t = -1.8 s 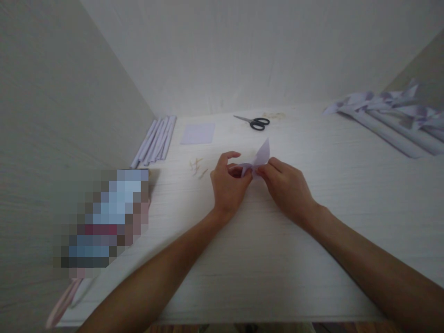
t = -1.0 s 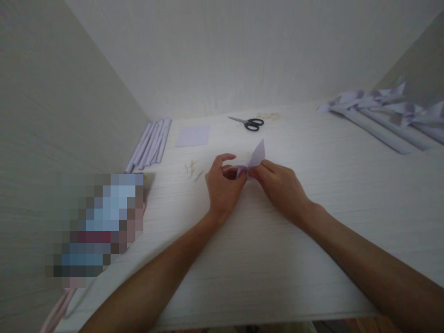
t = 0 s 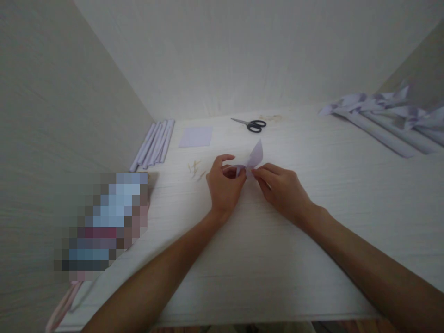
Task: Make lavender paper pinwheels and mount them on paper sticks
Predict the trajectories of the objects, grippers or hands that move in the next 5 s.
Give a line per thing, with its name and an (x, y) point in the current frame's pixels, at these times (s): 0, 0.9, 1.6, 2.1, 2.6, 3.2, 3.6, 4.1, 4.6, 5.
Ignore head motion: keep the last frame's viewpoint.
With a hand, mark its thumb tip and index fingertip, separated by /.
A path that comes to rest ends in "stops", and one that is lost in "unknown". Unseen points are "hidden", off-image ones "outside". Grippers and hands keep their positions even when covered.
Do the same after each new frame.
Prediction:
right hand: (258, 176)/(251, 178) (254, 171)/(260, 180) (256, 170)/(257, 173) (256, 171)/(257, 178) (253, 172)/(258, 180) (260, 173)/(252, 173) (261, 173)/(252, 174) (263, 173)/(252, 174) (261, 171)/(253, 175) (260, 171)/(256, 176)

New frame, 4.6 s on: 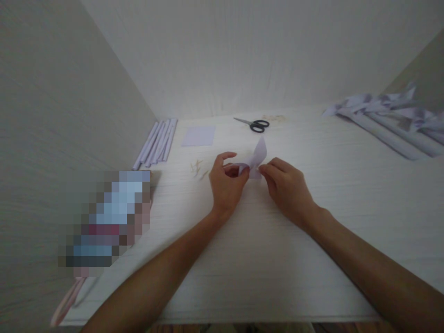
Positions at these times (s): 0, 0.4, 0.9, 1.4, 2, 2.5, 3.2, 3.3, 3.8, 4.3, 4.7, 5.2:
left hand: (250, 168)/(237, 155) (251, 170)/(238, 156) (250, 170)/(240, 155) (251, 171)/(240, 156) (250, 171)/(242, 155) (251, 169)/(241, 156) (249, 170)/(240, 157) (249, 170)/(240, 157) (251, 171)/(243, 158) (253, 174)/(246, 159) (253, 174)/(246, 159) (252, 168)/(255, 170)

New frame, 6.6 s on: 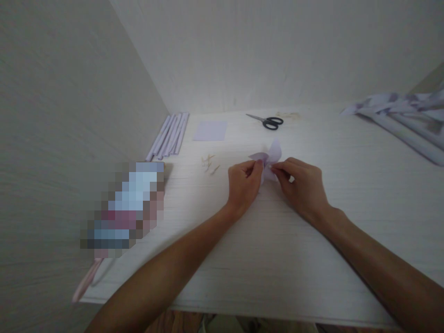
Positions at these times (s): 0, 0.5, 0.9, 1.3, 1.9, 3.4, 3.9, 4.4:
lavender paper pinwheel: (268, 162) (270, 162) (277, 159) (286, 164) (287, 166) (285, 161) stops
left hand: (262, 159)/(257, 180) (265, 160)/(261, 180) (272, 167)/(280, 156) (277, 173)/(286, 159) (277, 173)/(287, 162) (279, 174)/(279, 150) (278, 175)/(282, 150) (276, 173)/(284, 157)
right hand: (275, 170)/(269, 172) (275, 170)/(270, 172) (278, 172)/(271, 170) (284, 168)/(275, 163) stops

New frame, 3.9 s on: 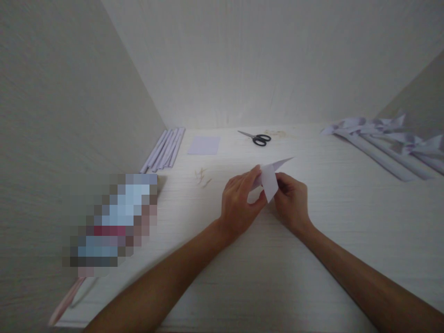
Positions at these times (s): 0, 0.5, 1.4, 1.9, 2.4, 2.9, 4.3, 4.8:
right hand: (269, 182)/(261, 180) (268, 182)/(262, 179) (270, 186)/(266, 187) (272, 183)/(267, 180) (270, 182)/(265, 180) (270, 184)/(265, 181) (270, 183)/(266, 185) (268, 181)/(265, 185)

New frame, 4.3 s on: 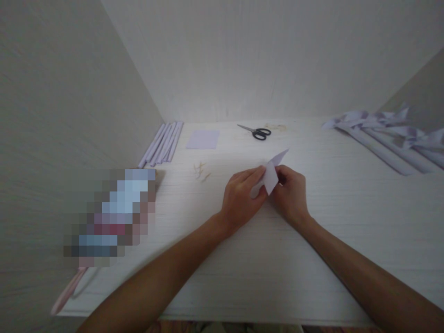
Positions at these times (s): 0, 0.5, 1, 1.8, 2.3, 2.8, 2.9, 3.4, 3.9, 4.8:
lavender paper pinwheel: (270, 173) (270, 167) (270, 166) (263, 163) (264, 162) (263, 162) (263, 163) (258, 169) (258, 174) (262, 173)
left hand: (262, 187)/(268, 168) (260, 185)/(268, 168) (263, 185)/(268, 169) (256, 176)/(261, 167) (256, 177)/(261, 167) (257, 177)/(261, 165) (257, 178)/(262, 164) (253, 171)/(260, 168) (252, 174)/(261, 172) (253, 176)/(262, 177)
right hand: (269, 177)/(265, 178) (267, 175)/(265, 179) (270, 173)/(265, 181) (259, 178)/(262, 171) (260, 178)/(266, 174) (259, 177)/(262, 174) (263, 173)/(264, 170) (263, 173)/(260, 173) (265, 176)/(259, 178) (270, 179)/(259, 181)

